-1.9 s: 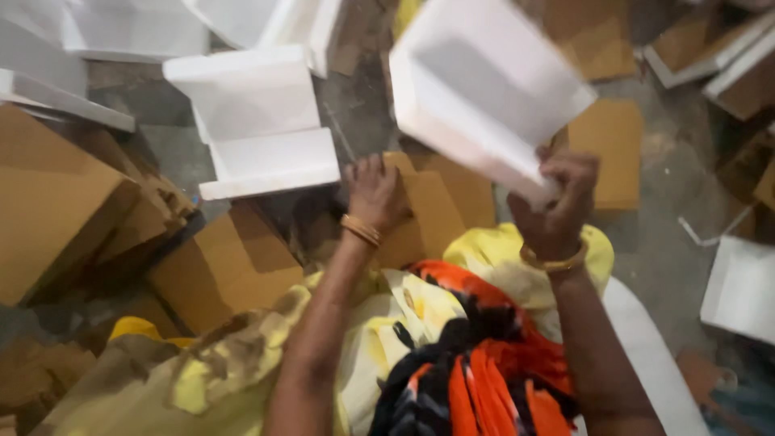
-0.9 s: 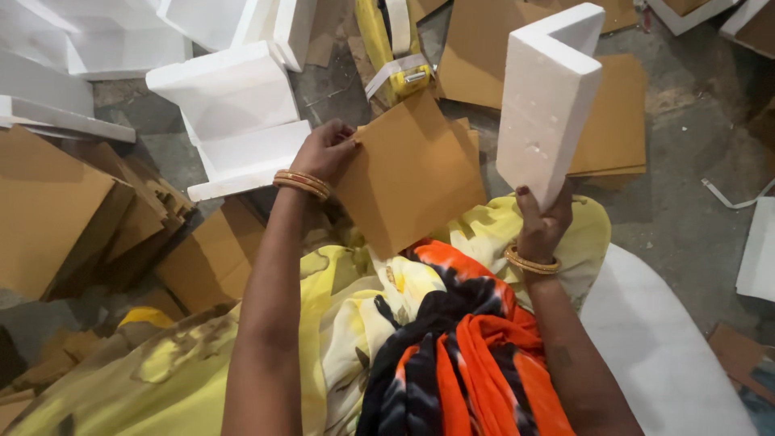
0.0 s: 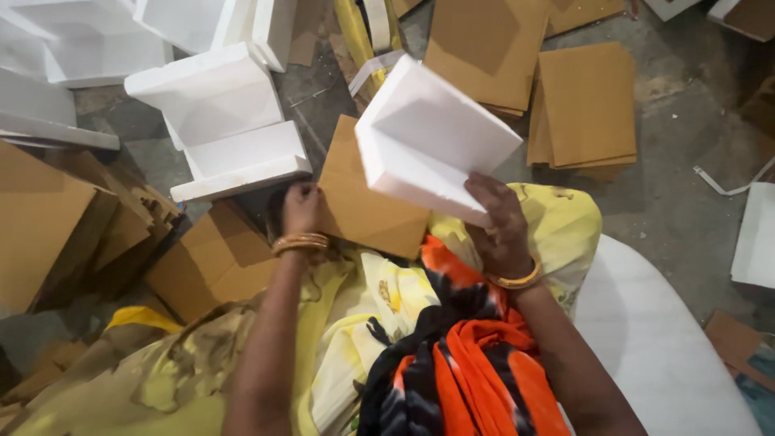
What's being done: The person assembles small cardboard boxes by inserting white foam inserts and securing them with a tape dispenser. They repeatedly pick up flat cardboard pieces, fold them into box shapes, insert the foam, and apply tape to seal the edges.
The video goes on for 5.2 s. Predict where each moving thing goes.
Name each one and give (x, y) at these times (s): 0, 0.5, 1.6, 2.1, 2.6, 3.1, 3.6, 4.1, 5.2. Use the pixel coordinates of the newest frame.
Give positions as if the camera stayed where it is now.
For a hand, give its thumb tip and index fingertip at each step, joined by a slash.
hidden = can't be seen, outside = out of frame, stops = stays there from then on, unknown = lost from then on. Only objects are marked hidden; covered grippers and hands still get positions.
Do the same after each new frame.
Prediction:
white L-shaped foam insert: (436, 139) (432, 144) (393, 198) (396, 177) (405, 172) (405, 169) (401, 166) (412, 163) (336, 159)
brown cardboard sheet: (369, 196) (355, 173) (463, 185) hidden hidden hidden hidden hidden hidden
creased brown cardboard sheet: (587, 104) (587, 104) (587, 104) (587, 104) (587, 104) (587, 104) (587, 104) (587, 104) (406, 186)
left hand: (318, 188)/(315, 186) (328, 185)/(332, 182) (354, 197)/(342, 176) (359, 176)/(339, 155) (375, 169)/(365, 142) (410, 160)/(417, 125) (424, 156)/(417, 131) (427, 154)/(414, 136) (407, 159)/(414, 135)
right hand: (464, 215)/(469, 185) (460, 218)/(466, 188) (451, 189)/(468, 157) (436, 162)/(450, 140) (439, 162)/(455, 132) (432, 159)/(451, 102) (431, 151)/(444, 119) (535, 118)/(568, 98) (427, 219)/(406, 202)

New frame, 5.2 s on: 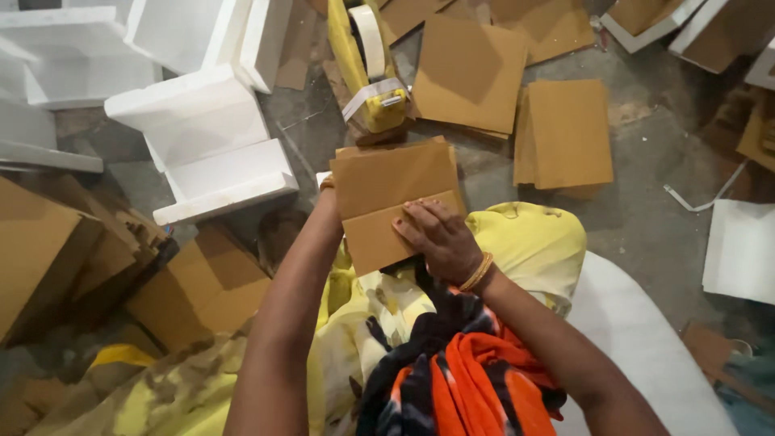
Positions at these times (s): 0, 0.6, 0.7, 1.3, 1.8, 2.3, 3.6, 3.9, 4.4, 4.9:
white L-shaped foam insert: (325, 180) (382, 177) (381, 178) (380, 175) (376, 173) (360, 166) (360, 169) (360, 169) (366, 178) (378, 182)
creased brown cardboard sheet: (397, 206) (386, 214) (385, 212) (391, 205) (389, 205) (379, 196) (383, 196) (382, 196) (384, 204) (395, 211)
left hand: (395, 179)/(401, 156) (411, 196)/(411, 156) (390, 186)/(397, 156) (391, 173)/(396, 152) (385, 174)/(392, 148) (368, 162)/(370, 142) (369, 167)/(371, 140) (367, 168)/(371, 141) (377, 174)/(382, 151) (389, 184)/(398, 163)
right hand: (419, 237)/(398, 222) (405, 254)/(381, 207) (397, 240)/(382, 211) (419, 186)/(439, 120) (423, 174)/(428, 139) (424, 147)/(414, 126) (422, 160)/(425, 129) (403, 133)/(404, 95) (402, 146)/(405, 99) (422, 149)/(419, 129)

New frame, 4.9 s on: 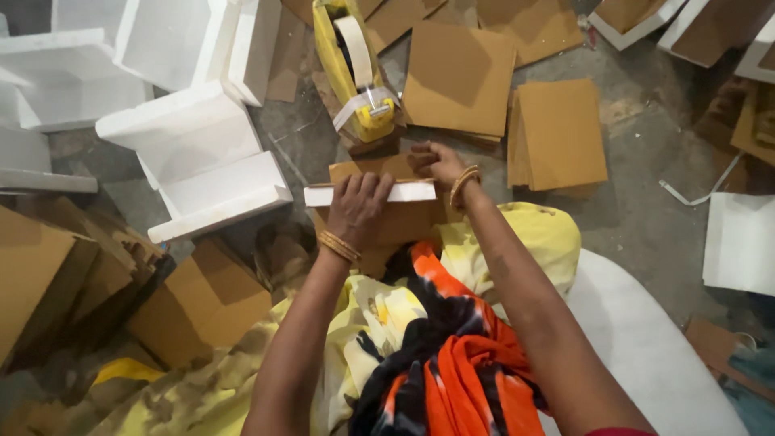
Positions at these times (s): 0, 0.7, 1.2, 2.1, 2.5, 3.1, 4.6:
white L-shaped foam insert: (369, 195) (421, 175) (415, 170) (425, 162) (424, 161) (433, 186) (437, 188)
creased brown cardboard sheet: (387, 223) (421, 208) (417, 203) (432, 192) (423, 197) (428, 221) (434, 220)
left hand: (381, 196)/(389, 175) (364, 197)/(360, 169) (363, 200)/(359, 170) (382, 186)/(364, 153) (384, 193)/(372, 168) (394, 208)/(381, 185) (381, 216)/(378, 188)
right hand: (414, 158)/(411, 138) (479, 170)/(458, 149) (373, 100)/(373, 107) (396, 202)/(391, 192) (401, 162)/(410, 135) (385, 172)/(391, 113) (415, 211)/(405, 178)

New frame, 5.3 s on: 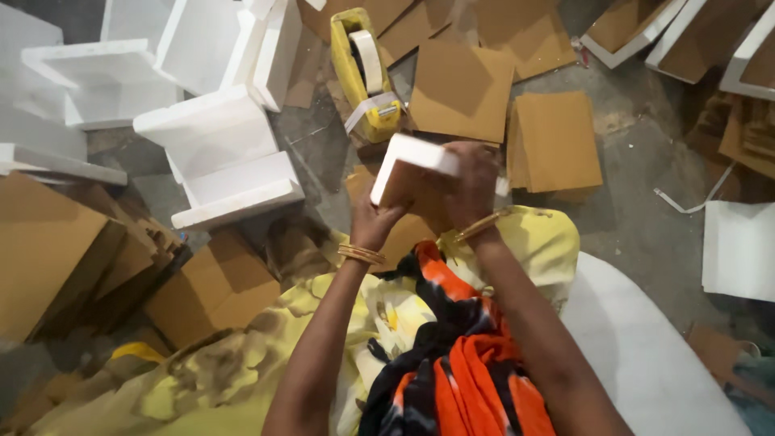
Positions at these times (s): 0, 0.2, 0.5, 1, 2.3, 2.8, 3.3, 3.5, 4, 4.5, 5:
white L-shaped foam insert: (424, 163) (445, 140) (358, 178) (359, 183) (357, 179) (355, 181) (357, 188) (366, 193) (370, 197) (417, 177) (423, 170)
creased brown cardboard sheet: (424, 196) (441, 176) (369, 206) (371, 211) (371, 211) (373, 210) (372, 214) (379, 221) (383, 225) (416, 208) (423, 201)
left hand: (409, 206)/(397, 185) (402, 186)/(391, 161) (371, 178)/(376, 152) (370, 185)/(372, 159) (368, 183)/(372, 164) (366, 180)/(373, 162) (372, 183)/(375, 164) (380, 194)/(385, 173) (382, 196)/(389, 178) (372, 193)/(369, 171) (372, 191)/(372, 166)
right hand: (430, 170)/(448, 152) (449, 181)/(458, 167) (429, 203)/(451, 175) (379, 99)/(381, 105) (407, 191)/(408, 192) (424, 161)/(418, 134) (391, 154)/(395, 114) (406, 175)/(399, 135) (429, 175)/(428, 158) (456, 183)/(449, 164) (454, 113)/(450, 102)

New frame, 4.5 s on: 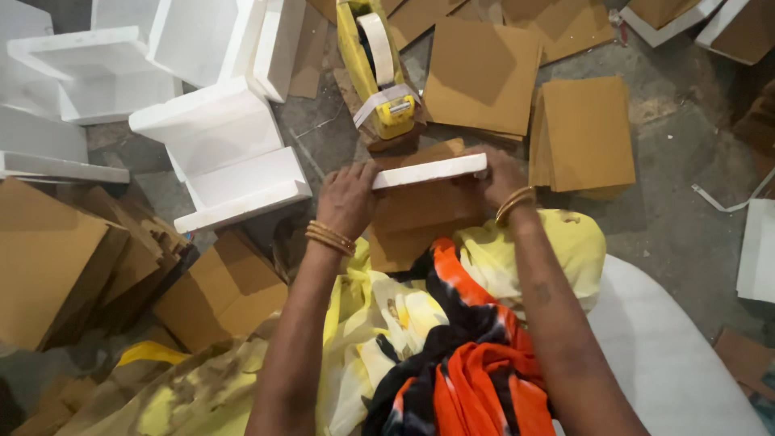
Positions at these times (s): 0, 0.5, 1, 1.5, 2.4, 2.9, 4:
white L-shaped foam insert: (429, 173) (435, 166) (438, 153) (437, 144) (440, 146) (446, 154) (452, 196)
creased brown cardboard sheet: (427, 206) (434, 200) (439, 186) (448, 180) (440, 187) (438, 195) (447, 227)
left hand: (380, 191)/(377, 168) (380, 189)/(381, 162) (384, 174)/(384, 154) (399, 168)/(392, 150) (391, 179)/(384, 150) (389, 186)/(390, 154) (408, 216)/(390, 186)
right hand: (470, 177)/(463, 157) (470, 102)/(465, 89) (405, 182)/(401, 178) (404, 183)/(401, 180) (412, 109)/(419, 103) (401, 157)/(408, 153) (408, 189)/(412, 182)

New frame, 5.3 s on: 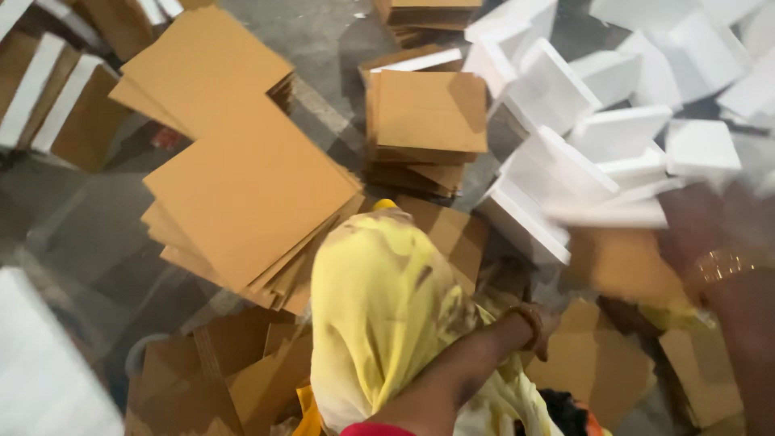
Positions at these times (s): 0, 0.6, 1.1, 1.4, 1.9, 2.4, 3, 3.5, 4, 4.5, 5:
white L-shaped foam insert with chipped edge: (523, 218) (523, 218) (523, 218) (523, 218) (501, 217) (561, 321) (514, 361) (533, 365) (539, 366) (527, 367) (544, 361)
brown cardboard sheet: (587, 357) (587, 357) (587, 357) (587, 357) (587, 357) (587, 357) (587, 357) (611, 378) (614, 359) (569, 339) (569, 339)
left hand: (541, 365)/(543, 338) (534, 340)/(547, 314) (520, 325)/(545, 289) (548, 293)/(561, 285) (491, 224)/(529, 192) (543, 300)/(561, 271) (514, 354)/(534, 344) (532, 358)/(549, 343) (540, 361)/(555, 346) (527, 362)/(542, 351) (543, 349)/(562, 349)
right hand: (652, 227)/(648, 187) (558, 265)/(561, 245) (630, 409)/(646, 410) (592, 391)/(617, 387) (581, 384)/(622, 379) (585, 381)/(608, 377) (573, 377)/(614, 364) (622, 400)/(637, 404) (612, 406)/(640, 412) (564, 368)/(598, 355) (572, 369)/(601, 354)

